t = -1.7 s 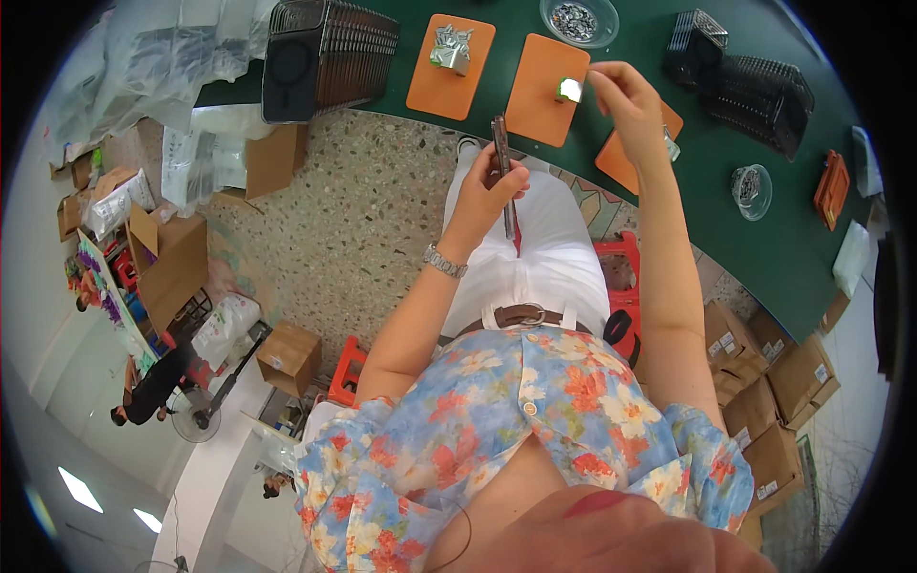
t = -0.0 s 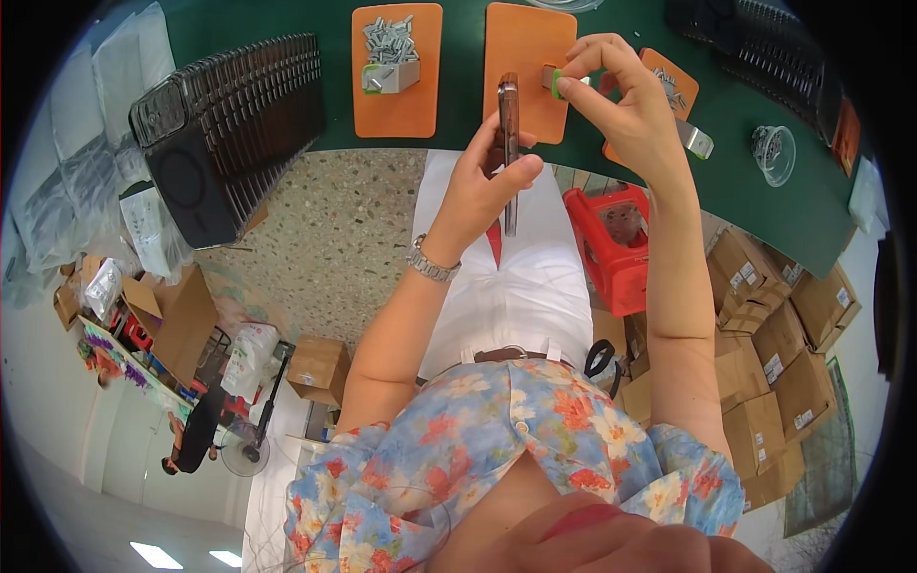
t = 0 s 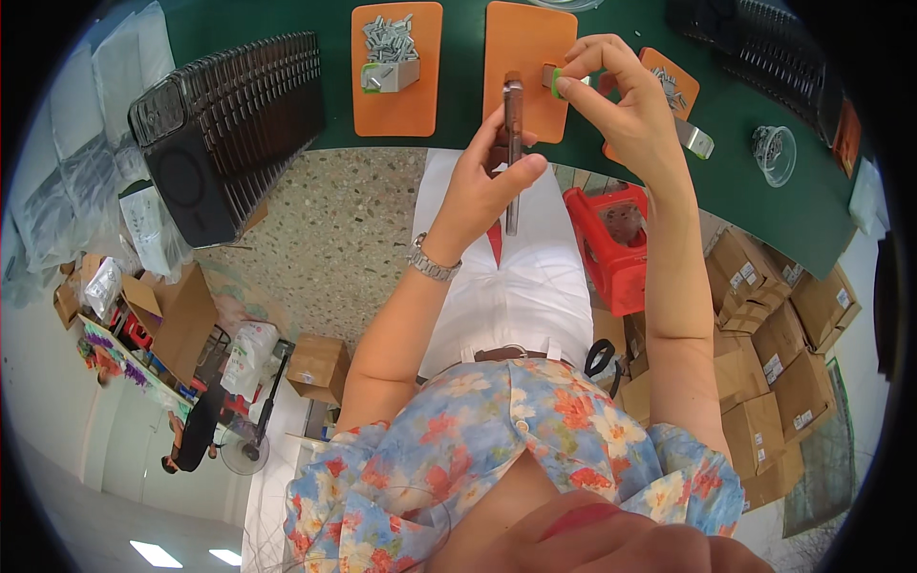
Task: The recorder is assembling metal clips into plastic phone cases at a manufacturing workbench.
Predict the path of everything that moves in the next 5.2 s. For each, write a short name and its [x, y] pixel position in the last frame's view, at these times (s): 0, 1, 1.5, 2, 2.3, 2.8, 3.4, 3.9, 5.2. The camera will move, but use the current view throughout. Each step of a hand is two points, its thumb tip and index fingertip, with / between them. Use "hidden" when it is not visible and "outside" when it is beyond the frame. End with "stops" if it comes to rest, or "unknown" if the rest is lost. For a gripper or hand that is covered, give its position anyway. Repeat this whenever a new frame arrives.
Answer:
translucent dark phone case: [512, 146] [519, 118] [493, 115] [475, 140] [473, 149] [475, 144] [483, 142] [488, 139] [472, 146]
small metal clip: [560, 79] [553, 99] [530, 160] stops
small metal clip: hidden hidden hidden [639, 43] [639, 43] [639, 43] [627, 25] [639, 44] [615, 93]
left hand: [539, 161]/[520, 116] [551, 139]/[540, 103] [522, 125]/[514, 91] [492, 142]/[484, 107] [490, 154]/[482, 120] [495, 151]/[484, 118] [502, 150]/[494, 122] [511, 145]/[502, 121] [496, 146]/[484, 119]
right hand: [567, 75]/[572, 73] [572, 108]/[570, 89] [593, 93]/[597, 80] [601, 81]/[597, 71] [588, 95]/[584, 83] [584, 89]/[580, 77] [624, 33]/[627, 27] [639, 46]/[643, 49] [635, 96]/[620, 81]

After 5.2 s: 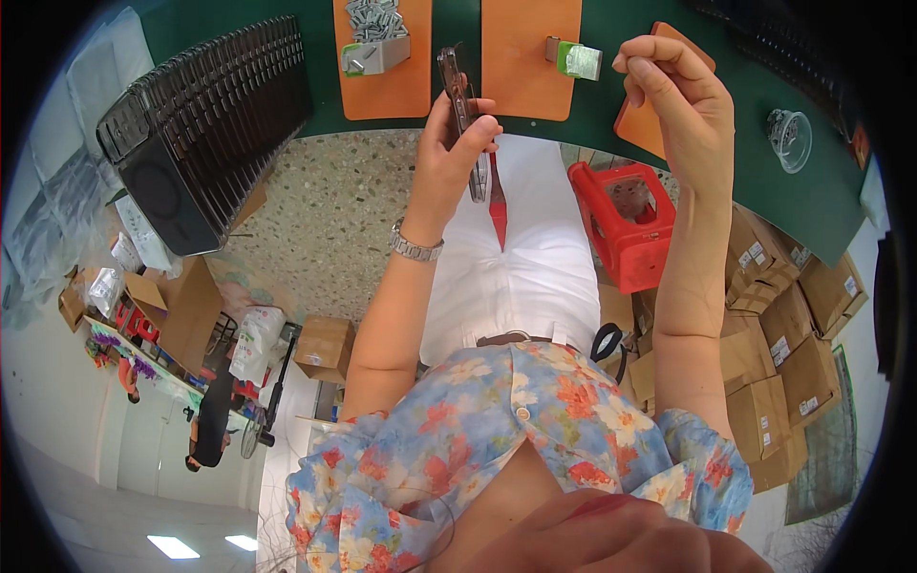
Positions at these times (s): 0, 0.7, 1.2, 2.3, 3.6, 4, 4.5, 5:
translucent dark phone case: [464, 120] [489, 115] [535, 97] [561, 208] [590, 187] [578, 189] [580, 189] [586, 185]
small metal clip: [619, 59] [555, 42] [561, 46] hidden hidden hidden hidden hidden
long silver metal clip: hidden hidden hidden hidden [695, 86] [747, 150] [741, 143] [687, 137]
left hand: [490, 119]/[477, 91] [522, 125]/[503, 86] [571, 122]/[543, 66] [571, 237]/[594, 181] [607, 221]/[582, 164] [596, 223]/[572, 163] [597, 221]/[572, 162] [598, 217]/[579, 162]
right hand: [642, 65]/[625, 48] [570, 53]/[562, 47] [584, 50]/[573, 53] [651, 166]/[611, 108] [696, 94]/[695, 81] [760, 157]/[749, 137] [756, 150]/[743, 134] [705, 149]/[694, 138]

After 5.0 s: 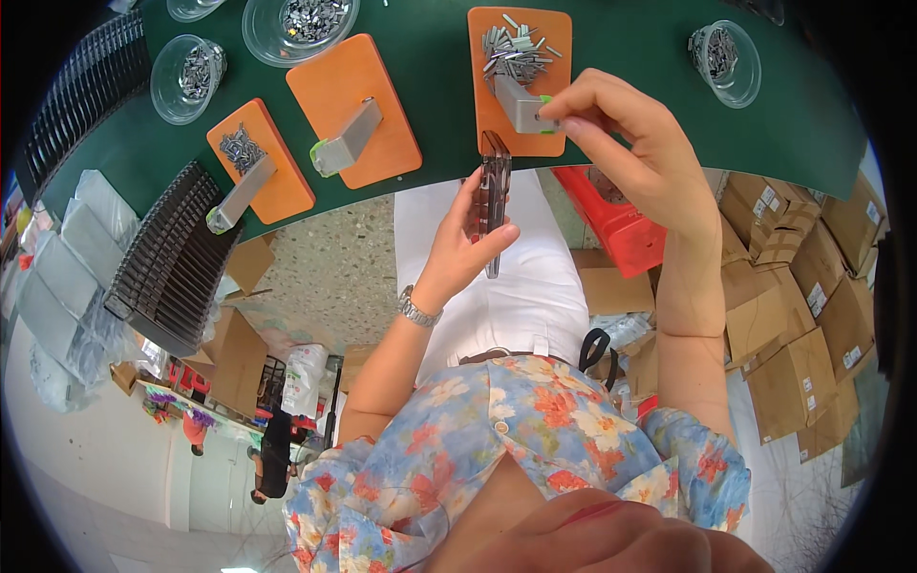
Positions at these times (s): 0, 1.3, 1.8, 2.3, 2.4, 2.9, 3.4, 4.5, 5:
translucent dark phone case: [494, 198] [548, 133] [541, 135] [549, 138] [547, 134] [581, 144] [449, 259] [99, 306] [114, 238]
stack of dark phone cases: [172, 258] [172, 258] [172, 258] [172, 258] [172, 258] [172, 258] [172, 258] [172, 258] [138, 232]
left hand: [511, 231]/[486, 173] [580, 175]/[557, 138] [585, 167]/[555, 127] [580, 172]/[559, 137] [582, 168]/[561, 135] [598, 185]/[587, 146] [442, 271]/[462, 264] [145, 301]/[73, 330] [140, 250]/[88, 257]
right hand: [577, 123]/[559, 114] [566, 43]/[532, 48] [558, 38]/[534, 53] [534, 38]/[520, 57] [533, 36]/[518, 54] [607, 53]/[584, 69] [454, 115]/[465, 129] [59, 294]/[62, 252] [108, 240]/[143, 172]

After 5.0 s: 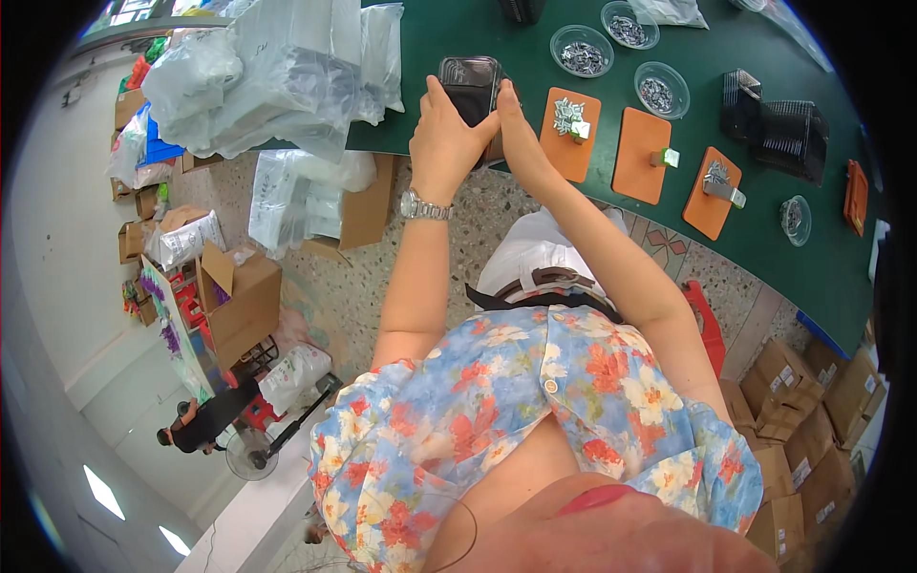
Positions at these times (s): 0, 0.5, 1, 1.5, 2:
translucent dark phone case: [470, 95] [465, 101] [451, 135] [492, 139] [472, 31]
stack of dark phone cases: [477, 112] [484, 116] [469, 134] [496, 140] [476, 35]
left hand: [503, 119]/[426, 80] [495, 126]/[419, 76] [420, 110]/[430, 114] [471, 105]/[495, 108] [448, 18]/[472, 16]
right hand: [505, 91]/[496, 91] [513, 135]/[501, 111] [521, 122]/[514, 136] [514, 101]/[484, 112] [498, 26]/[479, 38]

